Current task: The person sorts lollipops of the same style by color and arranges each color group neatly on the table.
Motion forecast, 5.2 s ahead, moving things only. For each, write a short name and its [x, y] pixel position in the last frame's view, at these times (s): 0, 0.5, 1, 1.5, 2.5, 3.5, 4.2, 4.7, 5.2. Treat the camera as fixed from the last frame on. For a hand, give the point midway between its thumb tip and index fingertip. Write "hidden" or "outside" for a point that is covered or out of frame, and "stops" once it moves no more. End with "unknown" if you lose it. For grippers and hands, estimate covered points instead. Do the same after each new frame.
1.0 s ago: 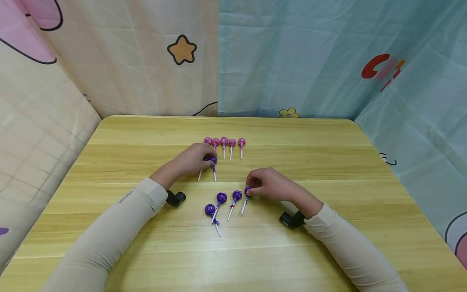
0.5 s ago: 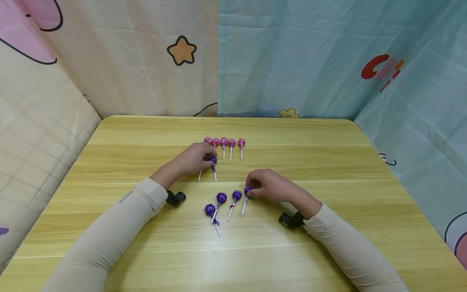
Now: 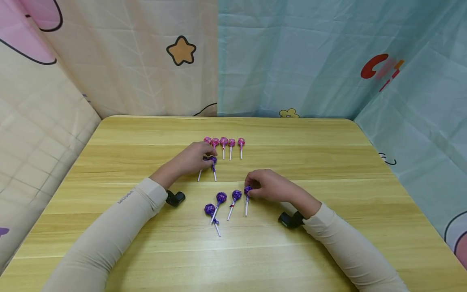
purple lollipop: [247, 197] [248, 197] [247, 193] [245, 187] [234, 171] [223, 166] stops
left hand: [213, 160] [211, 158] [213, 160] [214, 171] [211, 199] [207, 213] stops
right hand: [245, 192] [245, 193] [244, 189] [241, 181] [232, 165] [221, 160] stops

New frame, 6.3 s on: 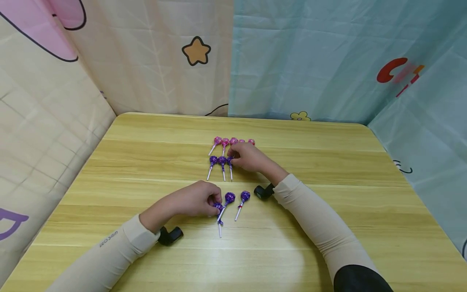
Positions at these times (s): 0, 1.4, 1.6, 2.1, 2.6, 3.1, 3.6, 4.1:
purple lollipop: hidden [218, 214] [218, 203] [227, 181] [236, 167] [238, 166] [241, 166] [243, 168]
purple lollipop: [243, 202] [243, 202] [243, 202] [243, 201] [243, 202] [245, 202] [248, 204] [251, 208]

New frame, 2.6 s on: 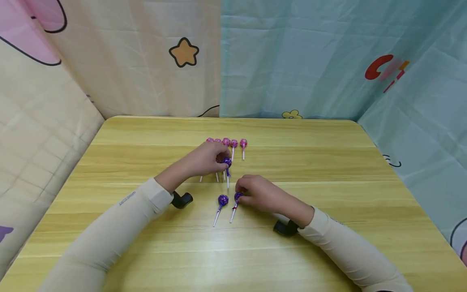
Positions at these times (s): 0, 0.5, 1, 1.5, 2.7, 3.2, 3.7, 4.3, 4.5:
purple lollipop: [236, 203] [238, 203] [241, 205] [244, 208] [244, 208] [244, 206] [245, 197] [248, 179] [248, 175]
left hand: [227, 165] [230, 162] [233, 162] [236, 164] [235, 164] [234, 164] [229, 162] stops
right hand: [236, 199] [235, 200] [236, 201] [239, 205] [239, 204] [240, 201] [242, 192] [245, 173] [245, 170]

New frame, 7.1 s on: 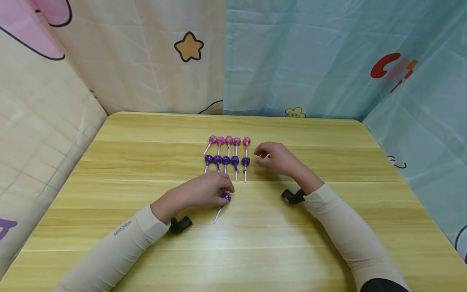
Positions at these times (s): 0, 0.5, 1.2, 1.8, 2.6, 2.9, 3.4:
purple lollipop: [223, 204] [225, 202] [235, 193] [255, 168] stops
left hand: [229, 199] [228, 200] [240, 188] [256, 164] [258, 161] stops
right hand: [254, 159] [268, 164] [282, 167] [288, 172] stops

